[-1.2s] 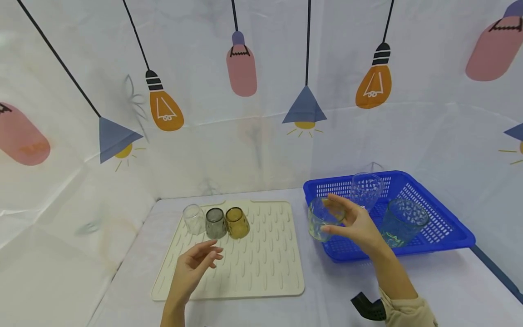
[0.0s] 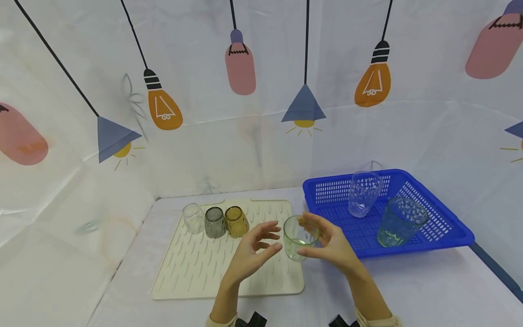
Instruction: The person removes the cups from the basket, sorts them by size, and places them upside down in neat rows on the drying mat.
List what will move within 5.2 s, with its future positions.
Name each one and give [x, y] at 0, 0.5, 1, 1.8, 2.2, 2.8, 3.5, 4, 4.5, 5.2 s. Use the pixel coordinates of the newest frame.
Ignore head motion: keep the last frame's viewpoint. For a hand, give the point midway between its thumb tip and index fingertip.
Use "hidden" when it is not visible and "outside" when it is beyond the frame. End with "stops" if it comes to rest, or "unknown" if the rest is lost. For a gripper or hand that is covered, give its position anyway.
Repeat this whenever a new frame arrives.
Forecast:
small pale green glass: [299, 237] [295, 238] [295, 243] [292, 245] [287, 240] [290, 238] [295, 238] [299, 229] [303, 224] [304, 217]
left hand: [279, 237] [289, 236] [295, 241] [294, 242] [278, 235] [281, 235] [281, 238] [239, 258] [182, 269] [159, 269]
right hand: [302, 235] [296, 237] [290, 245] [290, 249] [311, 243] [304, 243] [305, 241] [308, 230] [312, 223] [313, 217]

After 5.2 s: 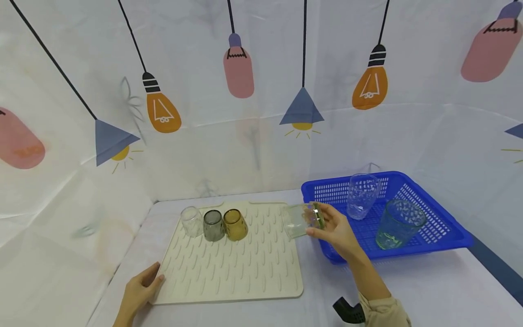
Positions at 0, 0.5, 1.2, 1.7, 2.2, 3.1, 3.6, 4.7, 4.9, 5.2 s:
small pale green glass: [302, 220] [296, 206] [281, 203] [268, 212] [261, 217] stops
right hand: [311, 219] [304, 204] [284, 200] [269, 210] [260, 214] [268, 218] [283, 223] [389, 207] [406, 208] [413, 212]

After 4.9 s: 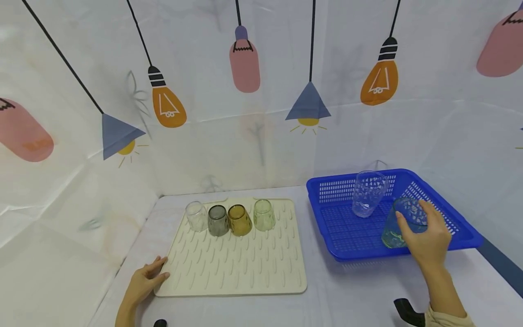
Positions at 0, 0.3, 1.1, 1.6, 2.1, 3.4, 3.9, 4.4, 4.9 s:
large green glass: [406, 223] [406, 223] [398, 223] [399, 219] [392, 215] [333, 233] [313, 242] [305, 244] [301, 246]
left hand: [163, 270] [163, 270] [163, 270] [163, 268] [165, 257] [254, 238] [285, 233] [300, 234] [303, 241]
right hand: [414, 208] [421, 212] [407, 218] [413, 212] [403, 207] [337, 224] [318, 234] [307, 237] [300, 243]

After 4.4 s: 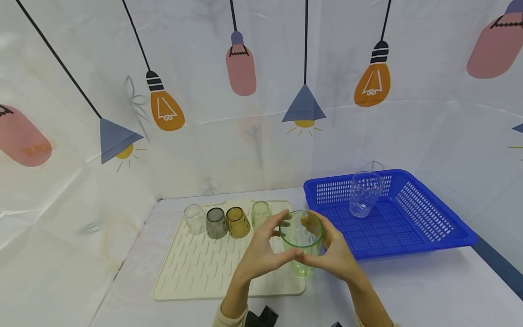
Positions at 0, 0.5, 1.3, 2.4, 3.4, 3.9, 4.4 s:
left hand: [297, 233] [300, 239] [299, 243] [274, 231] [243, 248] [180, 264] [163, 269]
right hand: [304, 235] [297, 242] [293, 246] [326, 227] [325, 230] [325, 231] [320, 231]

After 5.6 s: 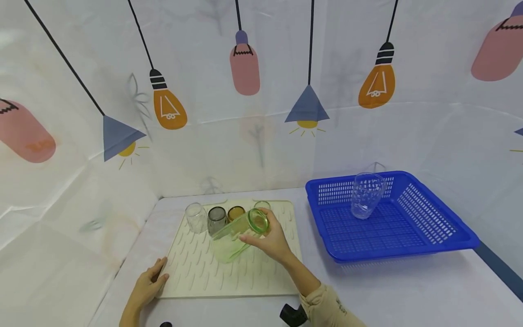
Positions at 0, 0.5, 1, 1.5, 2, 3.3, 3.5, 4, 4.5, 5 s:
large green glass: [239, 235] [215, 237] [203, 242] [193, 242] stops
right hand: [248, 225] [218, 228] [201, 231] [186, 234] [188, 236] [286, 234] [321, 229] [369, 210] [383, 193] [379, 181]

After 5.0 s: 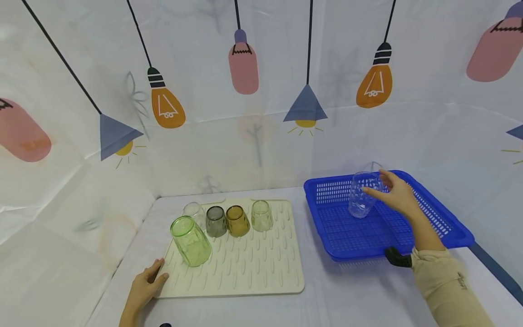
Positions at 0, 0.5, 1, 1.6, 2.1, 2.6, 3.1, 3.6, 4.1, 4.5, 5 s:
large clear textured glass: [364, 194] [364, 195] [364, 194] [361, 192] [363, 189] [364, 192] [358, 199] [345, 212] [326, 221] [309, 229] [296, 236]
left hand: [162, 270] [162, 270] [162, 270] [162, 270] [162, 270] [163, 270] [162, 269] [161, 269] [159, 255] [191, 242] [231, 233]
right hand: [376, 180] [373, 181] [373, 184] [370, 180] [375, 175] [374, 179] [367, 188] [351, 201] [330, 211] [311, 219] [298, 229]

